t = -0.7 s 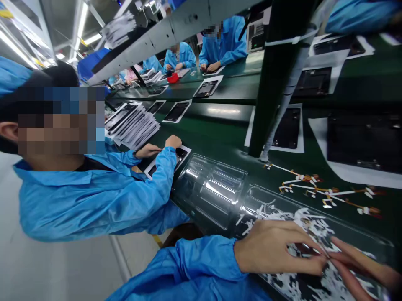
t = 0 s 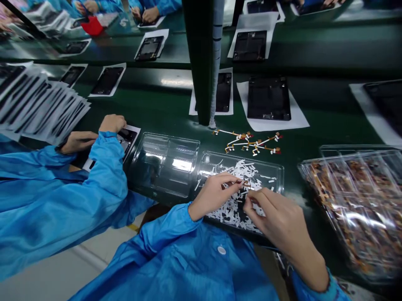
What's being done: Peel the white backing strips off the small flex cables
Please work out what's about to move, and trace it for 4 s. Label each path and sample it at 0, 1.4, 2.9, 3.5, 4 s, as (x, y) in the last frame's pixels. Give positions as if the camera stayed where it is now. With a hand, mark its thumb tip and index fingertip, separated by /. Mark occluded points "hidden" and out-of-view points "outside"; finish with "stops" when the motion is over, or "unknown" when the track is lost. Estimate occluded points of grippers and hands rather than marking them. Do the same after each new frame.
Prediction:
orange flex cable: (244, 184) (239, 187) (201, 173) (144, 156) (150, 160)
orange flex cable: (266, 140) (266, 140) (266, 140) (245, 146) (246, 188)
left hand: (242, 184)/(245, 185) (239, 193)/(241, 174) (193, 175)/(190, 167) (132, 165)/(126, 157) (250, 190)/(254, 188)
right hand: (248, 198)/(249, 203) (242, 188)/(241, 191) (257, 182)/(246, 184) (260, 144)/(261, 148) (248, 197)/(247, 190)

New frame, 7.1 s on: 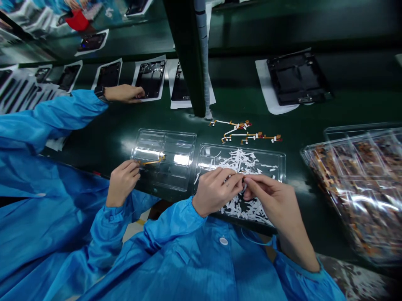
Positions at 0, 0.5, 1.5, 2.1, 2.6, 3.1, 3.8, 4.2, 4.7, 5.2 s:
orange flex cable: (243, 180) (242, 179) (243, 184) (267, 178) (254, 187) (250, 182) (242, 173) (244, 170) (241, 169) (239, 171)
left hand: (240, 179)/(242, 176) (240, 177)/(240, 179) (239, 181)/(242, 178) (222, 170)/(218, 175) (255, 192)/(251, 189) (249, 185)/(248, 184) (242, 172)/(244, 173) (244, 176)/(240, 164) (242, 173)/(239, 164) (240, 177)/(237, 159)
right hand: (245, 180)/(240, 179) (247, 182)/(243, 183) (246, 188)/(241, 184) (280, 194)/(273, 180) (266, 197)/(264, 164) (255, 188)/(254, 188) (246, 185)/(246, 189) (248, 181)/(247, 172) (244, 186)/(241, 184) (243, 179)/(243, 174)

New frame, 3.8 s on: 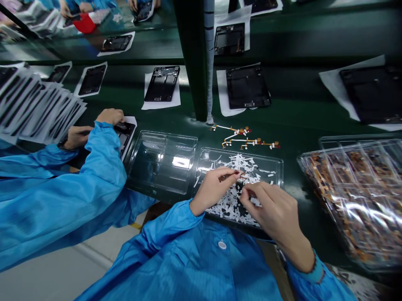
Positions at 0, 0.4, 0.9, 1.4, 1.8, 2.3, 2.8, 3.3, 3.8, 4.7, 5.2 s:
orange flex cable: (241, 177) (243, 175) (240, 174) (239, 175) (242, 180) (168, 164) (154, 153) stops
orange flex cable: (263, 144) (263, 144) (263, 144) (263, 144) (263, 144) (263, 144) (242, 140) (246, 187) (257, 188) (245, 187) (249, 185)
left hand: (242, 176)/(243, 177) (244, 180)/(240, 169) (242, 177)/(239, 168) (240, 181)/(237, 164) (238, 183)/(239, 167) (151, 159)/(153, 157) (141, 165)/(140, 157) (243, 184)/(245, 184) (259, 189)/(261, 186) (241, 184)/(244, 184) (245, 183)/(249, 181)
right hand: (246, 189)/(246, 193) (248, 185)/(246, 176) (244, 190)/(241, 188) (243, 183)/(243, 178) (247, 182)/(247, 182) (257, 155)/(257, 155) (247, 143)/(252, 147) (245, 189)/(243, 187) (264, 193)/(259, 189) (251, 192)/(246, 190) (254, 192)/(250, 192)

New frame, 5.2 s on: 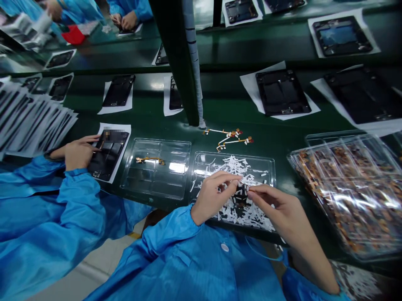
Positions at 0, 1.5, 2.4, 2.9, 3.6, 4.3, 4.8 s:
orange flex cable: (244, 186) (233, 176) (263, 200) (249, 188) (243, 178) (241, 183) (241, 183)
left hand: (239, 184)/(243, 182) (222, 170)/(226, 165) (252, 199)/(257, 187) (248, 191)/(249, 189) (241, 178)/(242, 182) (240, 187)/(241, 186) (241, 187)/(243, 186)
right hand: (248, 193)/(244, 193) (245, 197)/(242, 197) (263, 207)/(254, 177) (256, 195)/(248, 186) (250, 193)/(251, 198) (245, 187)/(245, 192) (244, 186)/(244, 190)

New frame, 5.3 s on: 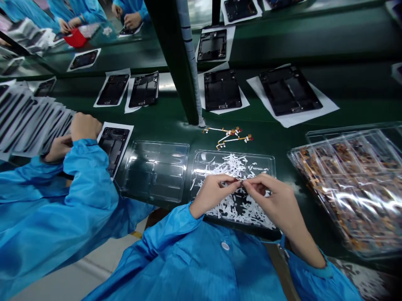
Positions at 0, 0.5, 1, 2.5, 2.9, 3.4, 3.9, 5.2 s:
orange flex cable: (242, 181) (240, 181) (237, 178) (150, 167) stops
orange flex cable: (235, 140) (235, 140) (235, 140) (222, 139) (222, 136) (249, 163) (237, 173) (240, 181)
left hand: (241, 183)/(242, 186) (241, 183)/(241, 187) (237, 184)/(241, 184) (170, 173)/(177, 171) (218, 148)/(221, 144) (247, 165)/(248, 158) (235, 178)/(237, 173) (237, 184)/(240, 177)
right hand: (245, 184)/(244, 187) (248, 194)/(240, 188) (242, 186)/(237, 182) (224, 148)/(226, 145) (228, 145)/(238, 145) (248, 172)/(243, 170) (240, 184)/(232, 179) (244, 185)/(238, 183)

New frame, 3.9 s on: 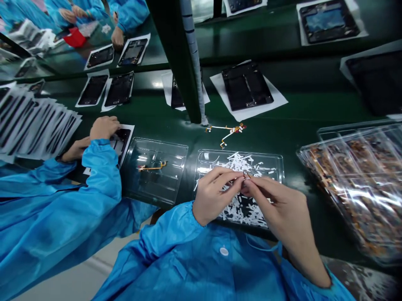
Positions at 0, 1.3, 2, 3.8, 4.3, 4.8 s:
orange flex cable: (246, 176) (248, 184) (249, 179) hidden (248, 183) (249, 181)
left hand: (242, 180)/(244, 175) (244, 186)/(247, 179) (243, 176)/(251, 180) (238, 180)/(236, 178) (251, 188)/(250, 185) (253, 182)/(247, 185)
right hand: (247, 187)/(239, 181) (251, 188)/(244, 185) (256, 185)/(252, 185) unknown

